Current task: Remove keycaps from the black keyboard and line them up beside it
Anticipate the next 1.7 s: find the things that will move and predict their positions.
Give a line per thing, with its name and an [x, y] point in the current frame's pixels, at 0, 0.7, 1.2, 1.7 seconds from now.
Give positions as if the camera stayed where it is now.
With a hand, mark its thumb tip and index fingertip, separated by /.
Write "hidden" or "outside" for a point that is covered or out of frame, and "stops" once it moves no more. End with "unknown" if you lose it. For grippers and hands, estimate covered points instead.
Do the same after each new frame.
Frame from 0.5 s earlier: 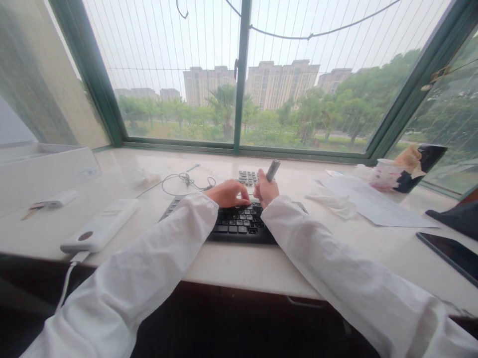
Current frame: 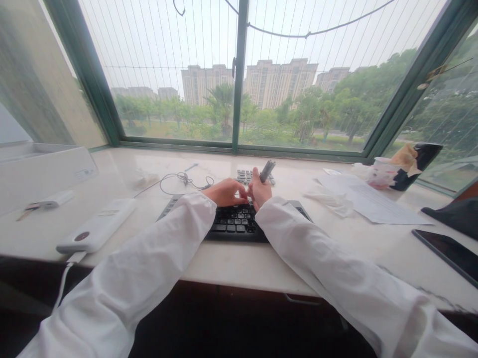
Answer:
gray pen-shaped prying tool: [266, 173] [276, 182] [249, 175] [243, 182]
right hand: [254, 166]/[256, 181] [267, 175]/[265, 183] [238, 173]/[242, 189] [236, 175]/[238, 191]

